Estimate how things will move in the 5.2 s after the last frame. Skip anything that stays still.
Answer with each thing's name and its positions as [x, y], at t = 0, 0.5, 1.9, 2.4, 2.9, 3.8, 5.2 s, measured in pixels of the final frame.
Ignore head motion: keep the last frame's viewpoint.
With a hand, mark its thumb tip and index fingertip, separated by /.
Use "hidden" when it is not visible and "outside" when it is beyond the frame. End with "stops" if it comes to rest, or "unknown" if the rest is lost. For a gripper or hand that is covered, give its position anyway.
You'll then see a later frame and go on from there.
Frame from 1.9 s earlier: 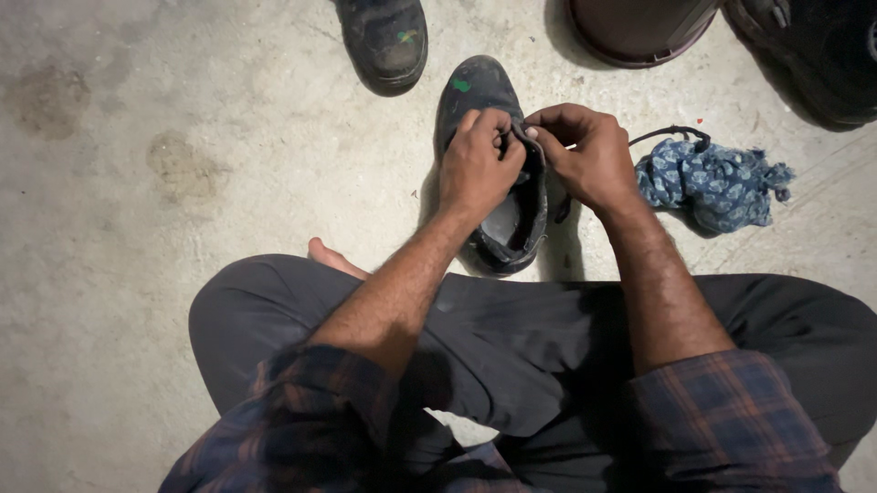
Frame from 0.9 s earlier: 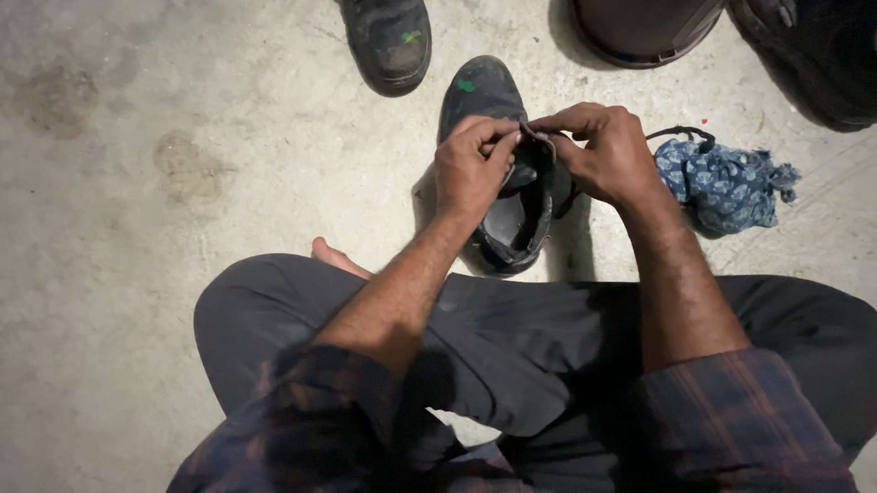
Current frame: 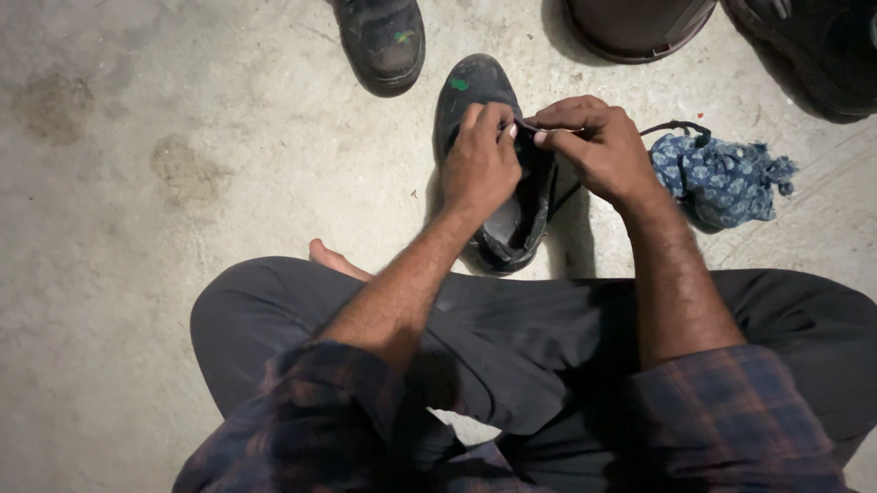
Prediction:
black shoe with green paint spot: [499, 163] [498, 160] [500, 162] [500, 160] [498, 161] [494, 157] [495, 145]
black shoelace: [651, 130] [656, 129] [663, 129] [663, 127] [660, 127] [643, 124] [581, 130]
left hand: [510, 129]/[508, 120] [516, 128]/[512, 121] [500, 125]/[490, 123] [501, 121]/[494, 113] [497, 122]/[494, 119] [484, 113]/[478, 111] [477, 104]/[473, 102]
right hand: [541, 139]/[532, 121] [554, 129]/[544, 121] [554, 126]/[549, 122] [551, 128]/[548, 123] [547, 129]/[542, 119] [535, 149]/[530, 118] [523, 44]/[528, 38]

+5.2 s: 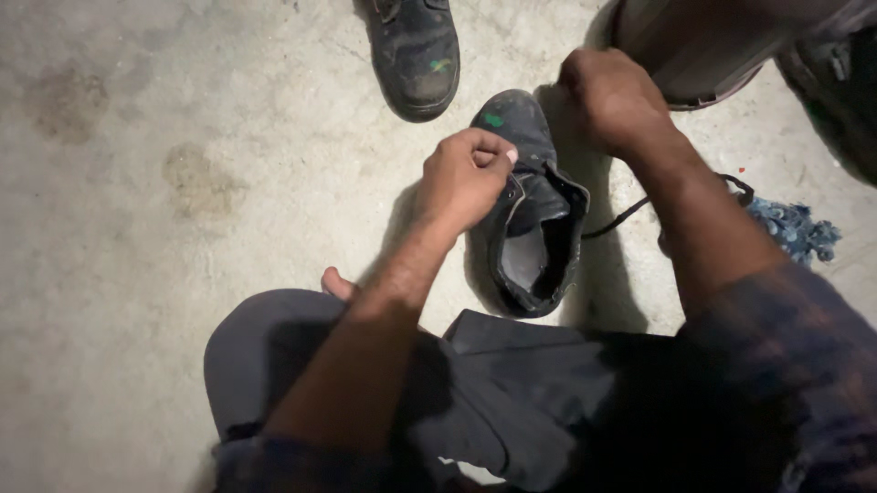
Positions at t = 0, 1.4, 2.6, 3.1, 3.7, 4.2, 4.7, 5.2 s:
black shoe with green paint spot: [528, 200] [537, 215] [537, 215] [537, 215] [536, 211] [524, 211] [524, 212] [532, 214]
metal safety pin: hidden [587, 152] [555, 158] [568, 150] [569, 136] [524, 162] stops
black shoelace: [630, 211] [708, 215] [708, 215] [708, 215] [708, 215] [669, 224] [671, 228] [681, 234]
left hand: [512, 155]/[507, 151] [549, 157]/[546, 140] [546, 142]/[550, 138] [544, 139]/[544, 141] [514, 187]/[515, 167] [486, 153]/[465, 155] [515, 194]/[485, 182] [493, 189]/[498, 192]
right hand: [563, 93]/[568, 86] [577, 161]/[559, 166] [569, 172]/[578, 145] [581, 155]/[583, 140] [579, 144]/[592, 130] [536, 176]/[539, 157] [534, 177]/[539, 165] [536, 181]/[537, 169]

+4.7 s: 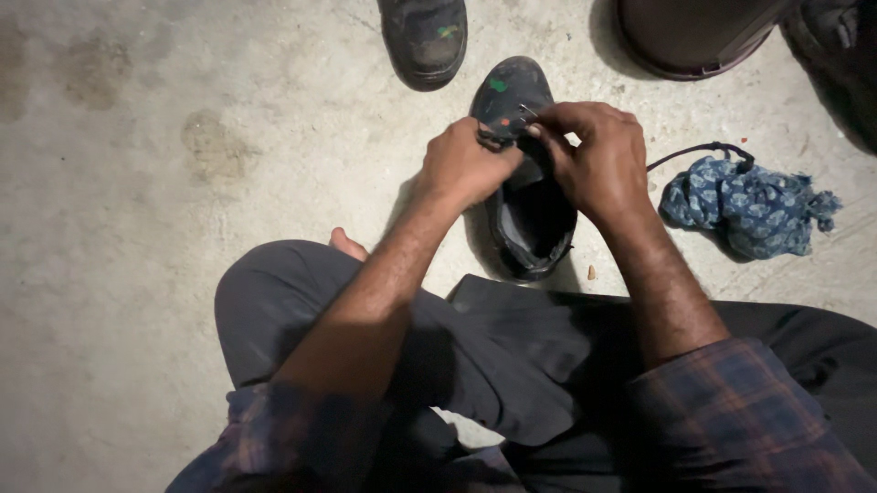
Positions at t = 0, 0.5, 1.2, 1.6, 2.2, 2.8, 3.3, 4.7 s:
black shoe with green paint spot: [523, 167] [532, 169] [540, 168] [541, 167] [542, 167] [542, 169] [536, 170] [532, 171]
metal safety pin: [529, 114] [527, 120] [560, 89] [546, 102] [538, 110] [543, 104] [533, 105] [520, 133]
black shoelace: [663, 160] [674, 166] [697, 158] [699, 158] [696, 158] [698, 156] [689, 161] [671, 165]
left hand: [516, 152]/[487, 142] [494, 148]/[500, 152] [527, 158]/[518, 134] [527, 135]/[522, 126] [493, 102]/[496, 108] [538, 149]/[506, 114] [498, 150]/[499, 117] [500, 145]/[502, 129]
right hand: [534, 131]/[539, 119] [537, 136]/[538, 124] [556, 106]/[551, 100] [554, 112]/[547, 107] [546, 120]/[551, 105] [552, 116]/[556, 105] [540, 119]/[545, 106] [528, 150]/[535, 140]

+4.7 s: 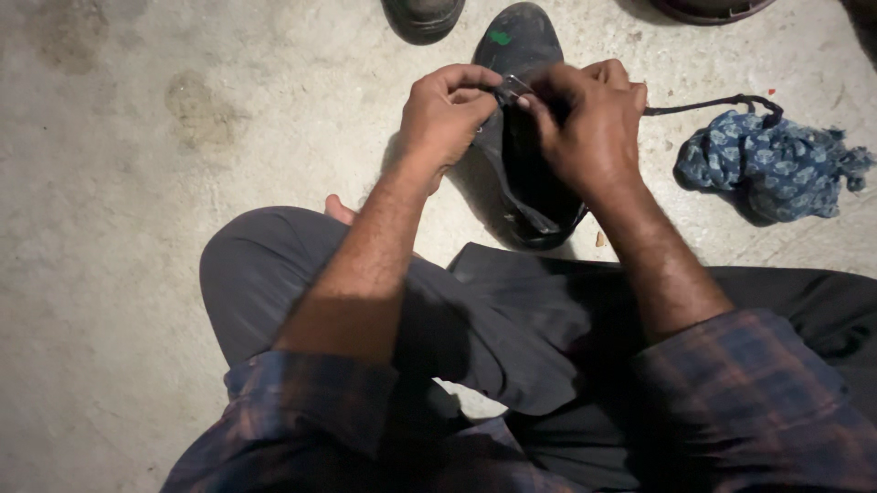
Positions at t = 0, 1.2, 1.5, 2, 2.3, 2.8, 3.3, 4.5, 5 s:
metal safety pin: [515, 86] [502, 106] [501, 109] [502, 105] [508, 101] [501, 107] [498, 111] [507, 110] [509, 99]
left hand: [494, 101]/[497, 82] [482, 98]/[492, 82] [491, 85]/[490, 84] [490, 96]/[488, 90] stops
right hand: [525, 105]/[532, 93] [529, 112]/[522, 103] [526, 123]/[517, 108] [518, 120]/[513, 99] [525, 110]/[525, 94] [521, 121]/[521, 108] [521, 119]/[517, 107] [541, 116]/[524, 110] [525, 111]/[527, 102]

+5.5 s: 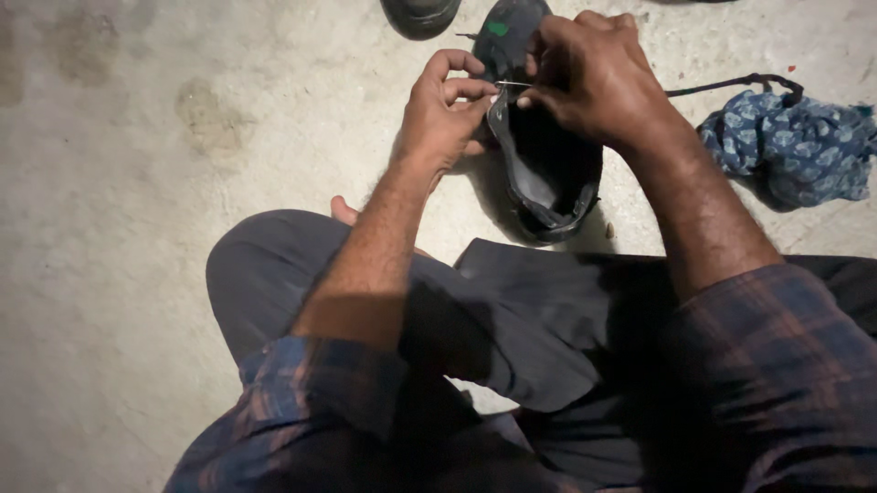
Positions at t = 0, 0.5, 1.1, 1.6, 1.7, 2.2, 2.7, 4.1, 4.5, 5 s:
left hand: [489, 100]/[477, 68] [498, 108]/[483, 68] [491, 94]/[495, 80] [499, 96]/[497, 81] [497, 98]/[495, 82] [498, 90]/[497, 80] [493, 84]/[492, 73] [537, 116]/[484, 65] [527, 103]/[498, 84] [527, 95]/[495, 82]
right hand: [525, 102]/[538, 66] [529, 90]/[544, 44] [546, 93]/[531, 54] [536, 88]/[548, 57] [535, 88]/[548, 52] [528, 92]/[540, 60] [533, 92]/[535, 58] [533, 85]/[542, 72] [537, 85]/[542, 77] [535, 87]/[538, 79]

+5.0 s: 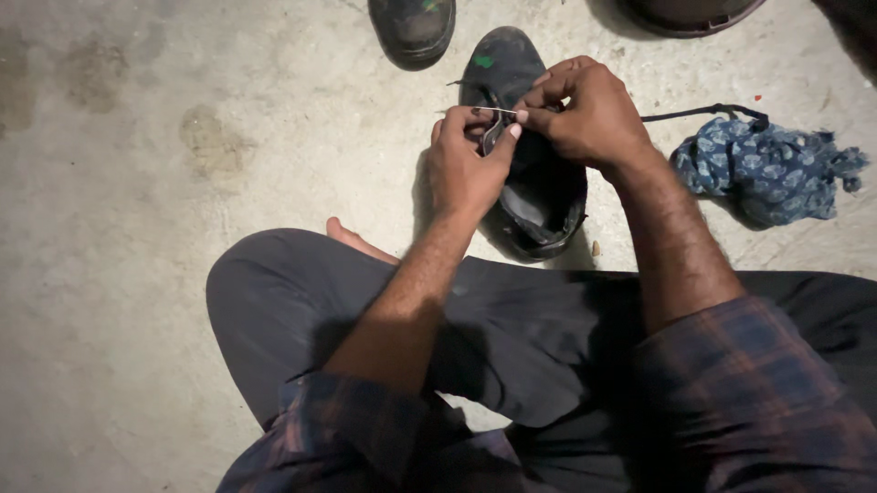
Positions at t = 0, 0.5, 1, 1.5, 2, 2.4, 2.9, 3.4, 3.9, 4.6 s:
metal safety pin: [496, 110] [493, 112] [576, 45] [580, 67] [543, 75] [559, 82] [568, 79] hidden hidden hidden
left hand: [517, 126]/[487, 114] [505, 126]/[481, 115] [500, 124]/[480, 118] [492, 117]/[476, 120] [489, 118]/[474, 119] [488, 121]/[474, 120] [502, 115]/[487, 114] [508, 111]/[489, 109] [511, 109]/[489, 103] [502, 112]/[487, 108]
right hand: [525, 118]/[527, 111] [520, 118]/[525, 104] [608, 49]/[611, 43] [606, 31]/[610, 32] [625, 3]/[622, 24] [604, 55]/[596, 62] [584, 81]/[567, 91] [605, 31]/[595, 50] [599, 30]/[583, 48] outside

